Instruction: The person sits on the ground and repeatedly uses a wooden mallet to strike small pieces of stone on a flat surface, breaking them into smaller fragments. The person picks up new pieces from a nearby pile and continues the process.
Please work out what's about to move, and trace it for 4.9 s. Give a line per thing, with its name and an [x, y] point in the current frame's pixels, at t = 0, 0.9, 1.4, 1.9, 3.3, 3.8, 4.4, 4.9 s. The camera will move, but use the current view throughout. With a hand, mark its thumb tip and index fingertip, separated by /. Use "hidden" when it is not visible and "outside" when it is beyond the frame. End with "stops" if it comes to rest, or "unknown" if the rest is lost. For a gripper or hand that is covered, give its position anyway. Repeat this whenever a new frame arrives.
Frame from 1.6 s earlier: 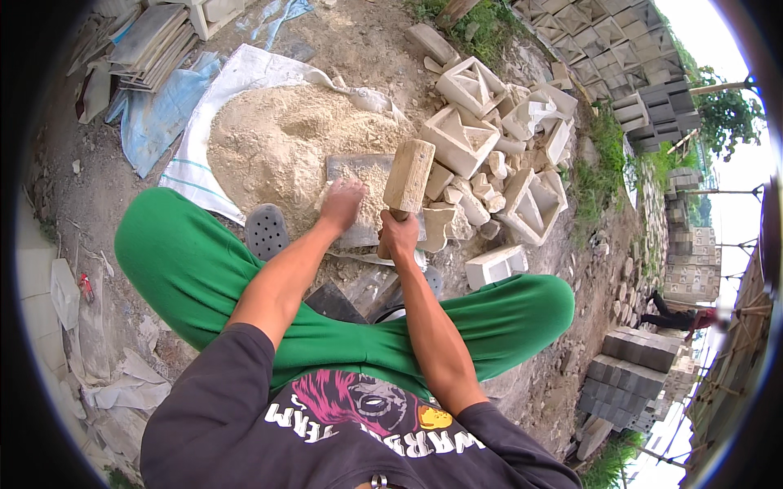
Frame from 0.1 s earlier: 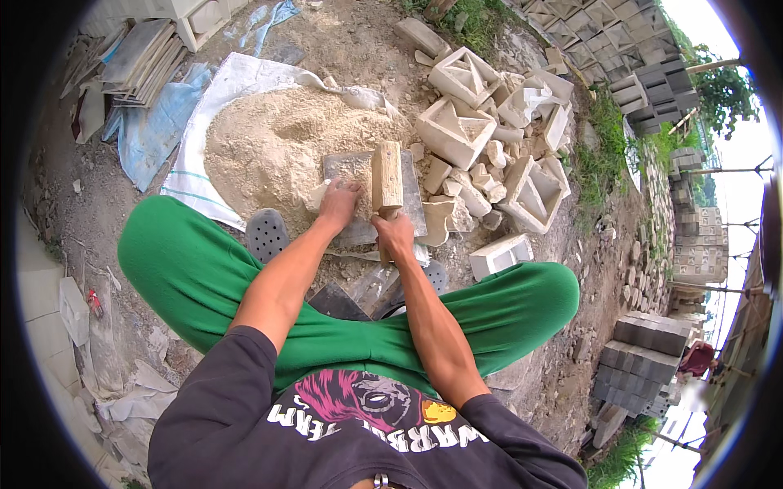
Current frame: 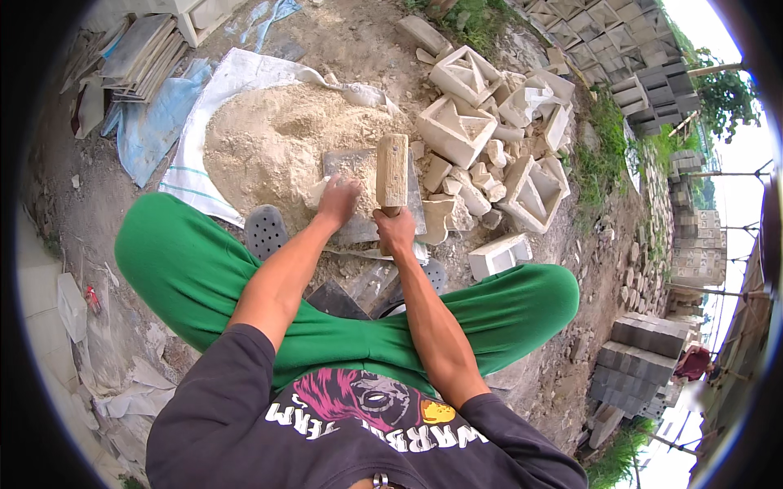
wooden mallet: [391, 175] [380, 179] [373, 186] [371, 185] [355, 179] [355, 178] [423, 169] [390, 161]
square gray slab: [371, 194] [371, 194] [371, 194] [371, 194] [371, 194] [377, 194] [378, 190] [370, 167]
left hand: [352, 199]/[361, 189] [352, 201]/[359, 187] [348, 197]/[348, 188] [341, 201]/[334, 176] [328, 199]/[323, 189] [333, 204]/[325, 215] [345, 188]/[330, 205] [329, 157]/[326, 168]
right hand: [376, 214]/[382, 218] [372, 217]/[379, 221] [369, 220]/[377, 221] [367, 224]/[376, 225] [355, 221]/[366, 219] [355, 220]/[366, 222] [397, 200]/[399, 207] [376, 200]/[385, 198]

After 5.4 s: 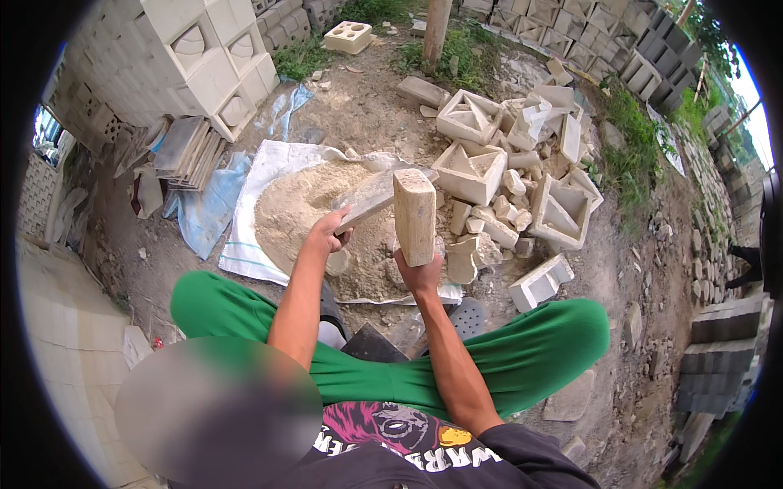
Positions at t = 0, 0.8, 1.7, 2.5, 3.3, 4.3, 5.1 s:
wooden mallet: [415, 220] [428, 217] [467, 235] [462, 234] [462, 235] [423, 227] [437, 215]
square gray slab: [383, 194] [409, 238] stops
cream-colored stone chunk: [338, 262] [338, 262] [341, 255] [373, 248] [383, 239] [393, 245] [394, 244]
left hand: [348, 204]/[351, 215] [395, 251]/[382, 252] [353, 262]/[336, 248] [384, 252]/[373, 245] [392, 252]/[380, 232] [391, 248]/[379, 239] [387, 247]/[379, 234]
right hand: [398, 250]/[408, 245] [416, 252]/[422, 255] [453, 266]/[462, 271] [454, 266]/[464, 270] [447, 265]/[453, 272] [416, 262]/[422, 268] [418, 251]/[424, 253]

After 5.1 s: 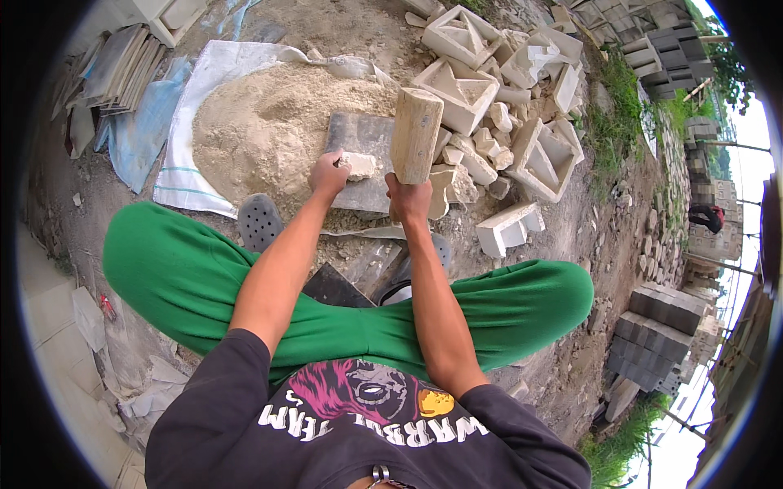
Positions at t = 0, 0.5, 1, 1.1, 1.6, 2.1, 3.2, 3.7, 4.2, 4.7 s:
wooden mallet: [415, 139] [409, 130] [399, 135] [405, 132] [417, 129] [405, 138] [397, 130] [392, 133] [384, 137] [378, 147]
right hand: [387, 179]/[394, 181] [387, 173]/[399, 171] [386, 177]/[395, 178] [385, 173]/[395, 174] [391, 171]/[394, 180] [386, 181]/[388, 187] [385, 174]/[392, 178] [380, 177]/[386, 183] [377, 181]/[384, 187] [372, 188]/[376, 192]

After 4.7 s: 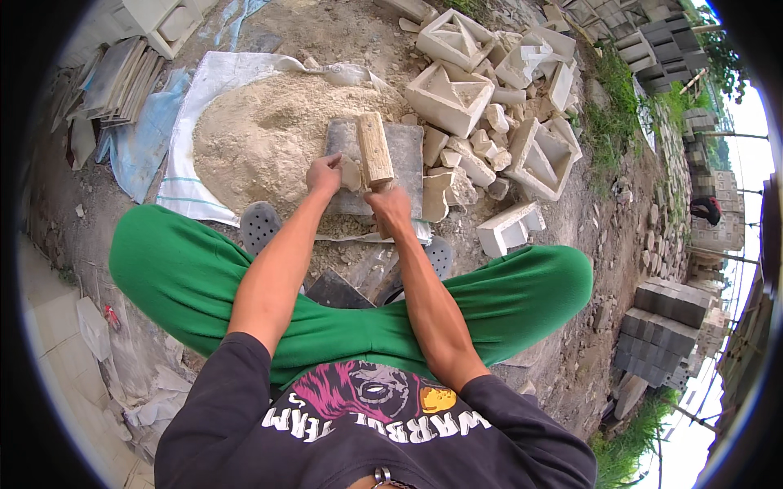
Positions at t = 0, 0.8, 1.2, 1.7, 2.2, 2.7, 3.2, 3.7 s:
wooden mallet: [374, 153] [393, 146] [380, 138] [377, 140] [379, 145] [376, 151] [375, 158] [401, 173]
left hand: [336, 168]/[338, 155] [338, 167]/[339, 155] [334, 170]/[338, 157] [336, 168]/[339, 156] [336, 168]/[338, 156] [337, 168]/[338, 156] [337, 168]/[337, 154] [358, 168]/[357, 155]
right hand: [369, 193]/[374, 197] [371, 187]/[379, 189] [369, 187]/[378, 190] [371, 187]/[378, 193] [372, 189]/[380, 195] [372, 196]/[379, 201] [372, 202]/[379, 209] [387, 213]/[390, 222]

